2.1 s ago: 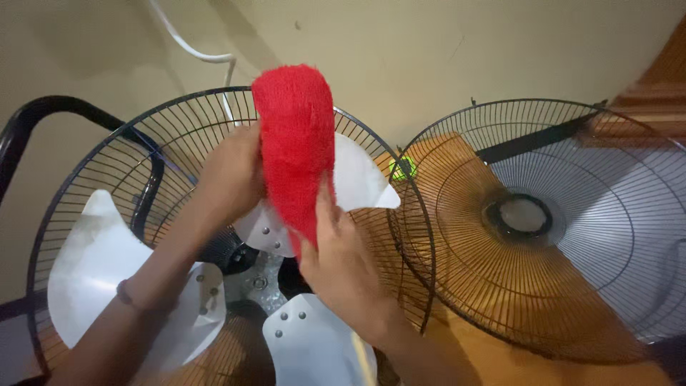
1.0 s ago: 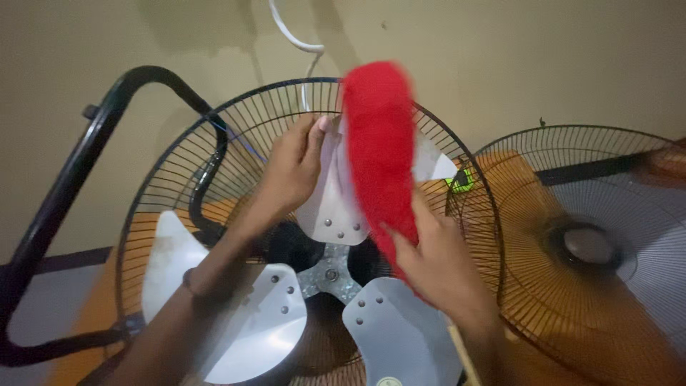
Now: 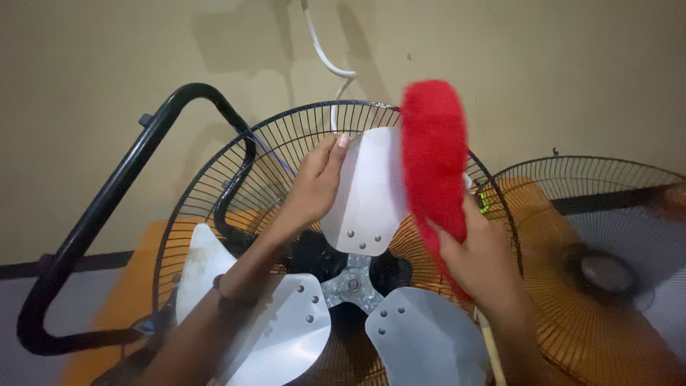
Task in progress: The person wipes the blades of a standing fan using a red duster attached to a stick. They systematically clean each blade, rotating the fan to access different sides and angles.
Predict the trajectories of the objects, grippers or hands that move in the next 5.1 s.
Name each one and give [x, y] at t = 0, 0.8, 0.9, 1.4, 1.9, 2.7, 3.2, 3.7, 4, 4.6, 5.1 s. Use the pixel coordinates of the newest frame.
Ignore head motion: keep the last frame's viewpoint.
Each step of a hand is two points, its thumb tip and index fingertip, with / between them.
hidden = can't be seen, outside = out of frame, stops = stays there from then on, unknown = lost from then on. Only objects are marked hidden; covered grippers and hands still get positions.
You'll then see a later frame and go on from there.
red duster on a stick: [436, 182] [398, 196] [399, 196] [387, 192] [374, 210] [375, 149] [357, 244] [383, 245] [389, 208] [419, 220] [398, 188]
white three-blade fan rotor: [353, 284] [350, 283] [351, 284] [350, 284] [348, 280] [343, 270] [344, 278] [352, 278] [351, 270] stops
left hand: [344, 138]/[351, 148] [337, 137]/[344, 152] [339, 138]/[345, 151] [339, 137]/[343, 153] [334, 134]/[343, 144] [328, 233]/[325, 181] [293, 285]/[324, 219] [312, 290]/[344, 228] [325, 244]/[360, 194] [355, 251]/[375, 204] [343, 242]/[363, 191]
right hand: [428, 222]/[441, 185] [404, 239]/[414, 186] [404, 238]/[408, 188] [391, 239]/[409, 183] [381, 247]/[388, 200] [399, 248]/[396, 208] [418, 280]/[421, 254] [458, 189]/[467, 167] [477, 185]/[477, 169] [492, 184]/[494, 174] [493, 184]/[490, 179]

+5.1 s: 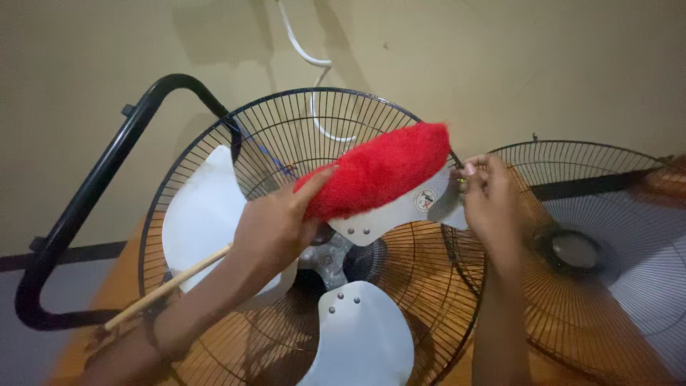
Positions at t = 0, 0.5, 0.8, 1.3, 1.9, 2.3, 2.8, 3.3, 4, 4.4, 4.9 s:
red duster on a stick: [373, 174] [383, 221] [378, 223] [402, 153] [280, 226] [270, 223] [258, 216] [287, 208] [298, 211] [308, 199] [276, 233]
white three-blade fan rotor: [326, 258] [326, 257] [323, 258] [311, 258] [297, 236] [304, 237] [297, 239] [289, 239] [304, 248] stops
left hand: [321, 228]/[339, 178] [315, 247]/[343, 193] [312, 247]/[338, 192] [375, 254]/[352, 183] [212, 228]/[186, 195] [190, 227]/[171, 194] [181, 229]/[163, 190] [157, 211]/[149, 199] [201, 228]/[191, 201] [214, 230]/[196, 202] [213, 235]/[195, 198]
right hand: [468, 170]/[466, 165] [474, 171]/[466, 170] [454, 171]/[463, 165] [376, 209]/[359, 202] [307, 268]/[314, 197] [285, 278]/[288, 208] [286, 258]/[285, 196] [306, 257]/[311, 196] [320, 258]/[320, 200] [325, 239]/[331, 185] [314, 263]/[309, 208]

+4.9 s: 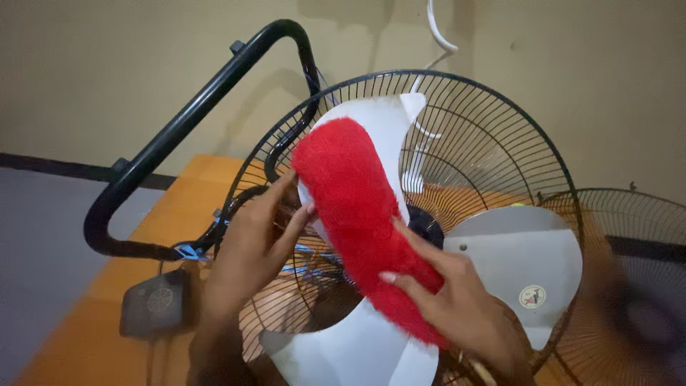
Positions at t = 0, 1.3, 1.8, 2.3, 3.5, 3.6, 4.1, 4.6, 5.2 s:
red duster on a stick: [362, 225] [401, 193] [368, 217] [355, 226] [408, 195] [357, 218] [362, 222] [499, 200] [399, 215]
left hand: [312, 211]/[302, 167] [313, 214]/[305, 173] [310, 218]/[302, 172] [307, 220]/[301, 170] [310, 215]/[302, 175] [307, 216]/[300, 164] [315, 212]/[297, 157] [279, 230]/[266, 209] [305, 221]/[285, 176]
right hand: [395, 270]/[401, 211] [407, 249]/[423, 199] [391, 259]/[404, 201] [386, 277]/[393, 225] [408, 245]/[432, 192] [385, 262]/[397, 205] [393, 268]/[404, 223] [503, 244]/[524, 204] [409, 263]/[425, 214]

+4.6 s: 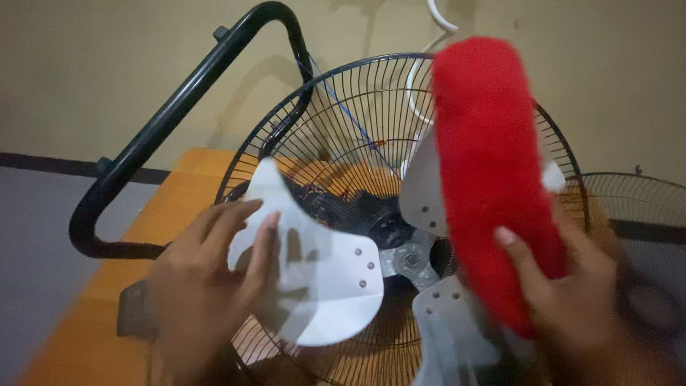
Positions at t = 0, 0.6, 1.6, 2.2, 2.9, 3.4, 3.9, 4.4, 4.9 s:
red duster on a stick: [495, 182] [393, 204] [514, 179] [439, 204] [403, 202] [438, 179] [405, 192] [411, 202] [499, 152]
white three-blade fan rotor: [412, 259] [406, 267] [407, 258] [406, 264] [402, 263] [411, 264] [404, 266] [411, 265] [431, 262]
left hand: [268, 228]/[253, 207] [295, 217]/[271, 170] [317, 228]/[298, 173] [390, 62]/[377, 77] [365, 41]/[373, 75] [376, 50]/[368, 103] [368, 50]/[364, 103] [385, 53]/[374, 86] [491, 212]/[475, 144]
right hand: [502, 228]/[521, 185] [406, 253]/[420, 201] [503, 212]/[538, 169] [457, 231]/[471, 182] [426, 243]/[431, 188] [440, 227]/[456, 181] [421, 235]/[430, 178] [420, 243]/[432, 192] [481, 237]/[455, 215]

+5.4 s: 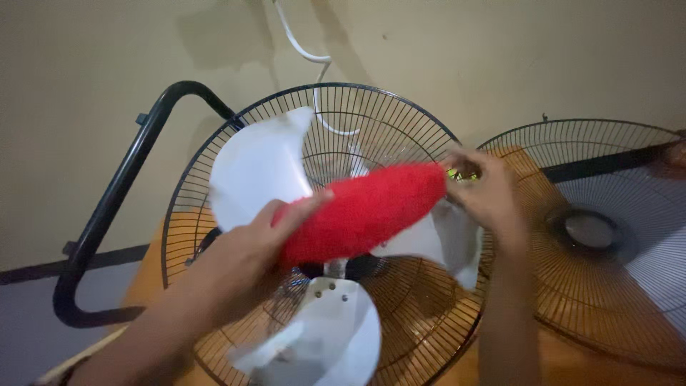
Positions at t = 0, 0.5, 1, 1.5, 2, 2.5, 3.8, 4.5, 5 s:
red duster on a stick: [362, 214] [338, 193] [293, 146] [286, 140] [361, 181] [403, 216] [339, 186] [303, 152] [352, 174]
left hand: [289, 264]/[321, 191] [301, 231]/[317, 171] [243, 203]/[252, 140] [249, 200]/[261, 114] [305, 212]/[327, 152] [342, 232]/[376, 183] [278, 237]/[302, 167] [263, 206]/[273, 140] [298, 210]/[320, 148]
right hand: [432, 186]/[448, 148] [419, 195]/[425, 166] [424, 227]/[401, 205] [431, 221]/[413, 196] [445, 160]/[455, 136] [471, 160]/[464, 166] [440, 165]/[443, 156] [426, 198]/[426, 174] [442, 158]/[445, 147]

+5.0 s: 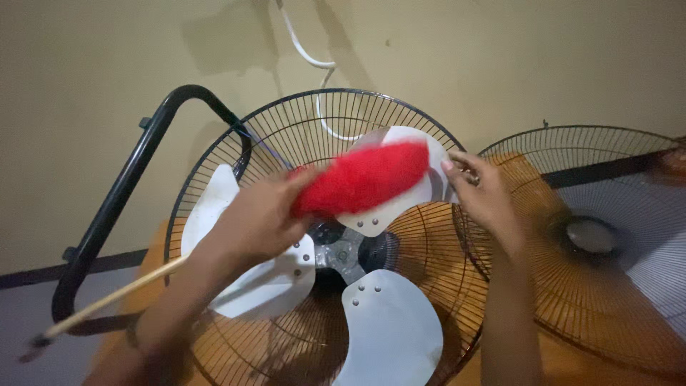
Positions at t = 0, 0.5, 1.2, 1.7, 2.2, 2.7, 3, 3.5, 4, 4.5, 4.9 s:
red duster on a stick: [359, 180] [389, 116] [397, 167] [404, 163] [367, 164] [355, 151] [334, 154] [346, 160] [348, 182] [395, 157] [410, 152]
left hand: [305, 216]/[327, 154] [361, 159]/[351, 125] [331, 138]/[329, 117] [333, 108]/[324, 105] [339, 112]/[305, 76] [324, 99]/[296, 73] [297, 103]/[269, 61] [319, 129]/[300, 79] [305, 113]/[321, 124] [307, 112]/[321, 120] [306, 111]/[319, 117]
right hand: [446, 165]/[449, 154] [436, 191]/[444, 168] [389, 204]/[422, 152] [397, 195]/[427, 145] [390, 257]/[411, 148] [367, 248]/[419, 148] [370, 254]/[408, 175] [352, 236]/[397, 171] [377, 235]/[380, 175] [402, 227]/[414, 174] [417, 226]/[432, 170]

